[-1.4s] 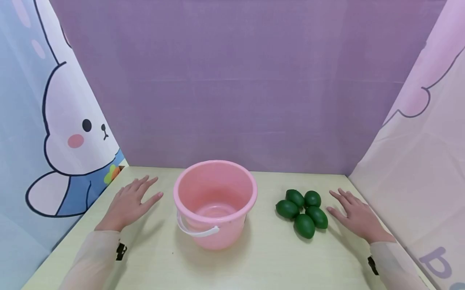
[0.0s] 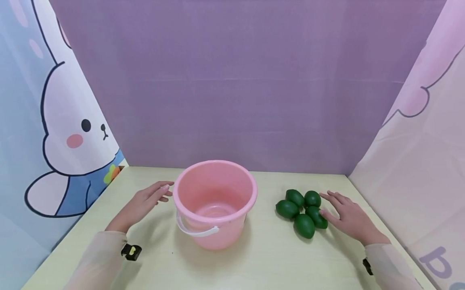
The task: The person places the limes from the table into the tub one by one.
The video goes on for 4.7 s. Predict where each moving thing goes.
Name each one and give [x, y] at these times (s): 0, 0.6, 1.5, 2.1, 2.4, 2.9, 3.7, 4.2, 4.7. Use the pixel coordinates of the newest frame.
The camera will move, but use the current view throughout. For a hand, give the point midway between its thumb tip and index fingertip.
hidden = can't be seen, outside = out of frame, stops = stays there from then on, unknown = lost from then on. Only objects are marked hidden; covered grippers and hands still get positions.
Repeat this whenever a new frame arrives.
left hand: [169, 186] [173, 185] [175, 183] [176, 184] stops
right hand: [320, 205] [317, 207] [313, 213] [312, 218] [312, 218] [313, 216] [315, 215] [317, 212] [317, 210]

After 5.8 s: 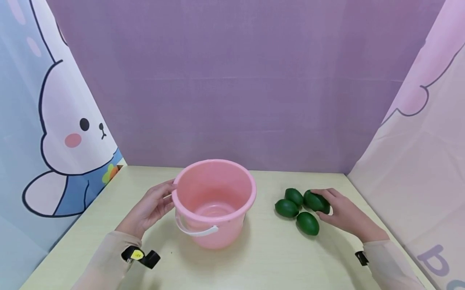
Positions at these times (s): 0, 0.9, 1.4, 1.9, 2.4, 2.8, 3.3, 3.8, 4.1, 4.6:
green lime: [318, 203] [307, 194] [301, 191] [295, 188] [289, 185] [287, 182] [283, 178] [276, 174] [272, 173] [264, 171]
right hand: [314, 203] [307, 196] [300, 194] [294, 190] [287, 188] [285, 185] [281, 181] [274, 178] [269, 177] [260, 175]

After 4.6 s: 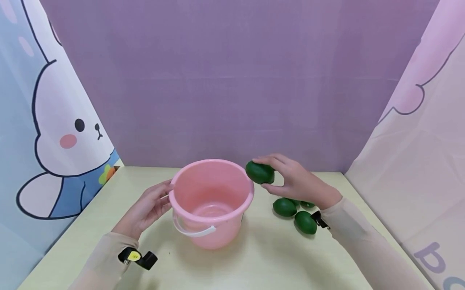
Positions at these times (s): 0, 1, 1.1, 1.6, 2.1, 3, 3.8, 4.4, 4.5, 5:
green lime: [259, 172] [244, 170] [241, 171] [238, 170] [237, 173] [213, 214] stops
right hand: [258, 175] [242, 172] [240, 173] [235, 174] [232, 176] [227, 180] [237, 183] [249, 187] [251, 187] [261, 192]

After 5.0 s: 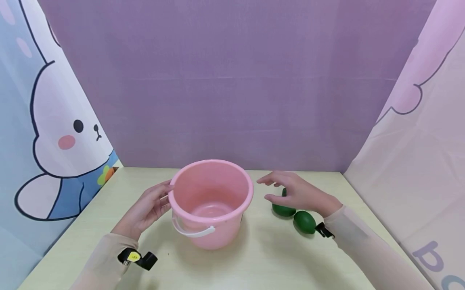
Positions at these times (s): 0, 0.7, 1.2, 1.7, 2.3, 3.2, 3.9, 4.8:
green lime: [304, 222] [304, 222] [304, 222] [304, 222] [304, 222] [303, 222] [303, 221] [302, 212]
right hand: [260, 192] [274, 200] [283, 206] [292, 211] [297, 216] [299, 222] [298, 221] [297, 213]

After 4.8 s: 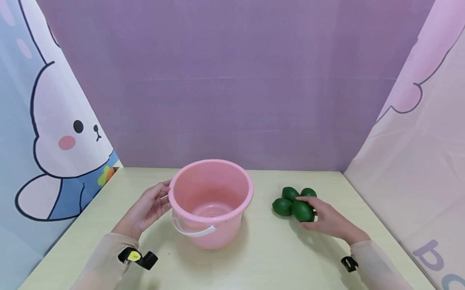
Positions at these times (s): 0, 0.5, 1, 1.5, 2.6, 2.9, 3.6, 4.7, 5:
green lime: [303, 211] [301, 207] [299, 202] [295, 196] [290, 186] [288, 184] [280, 176] [265, 170] [263, 170]
right hand: [297, 212] [295, 208] [294, 203] [291, 197] [284, 187] [282, 185] [275, 178] [259, 172] [257, 172]

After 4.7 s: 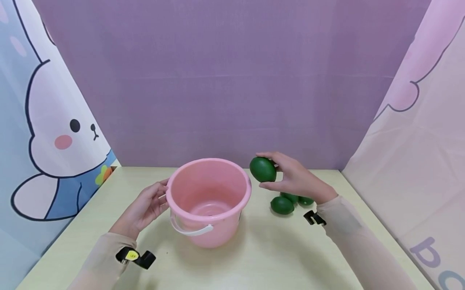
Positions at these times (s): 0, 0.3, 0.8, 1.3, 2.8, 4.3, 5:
green lime: [263, 169] [260, 168] [252, 166] [246, 167] [233, 174] [228, 210] [228, 210]
right hand: [257, 171] [255, 170] [247, 168] [240, 169] [228, 176] [231, 179] [241, 179]

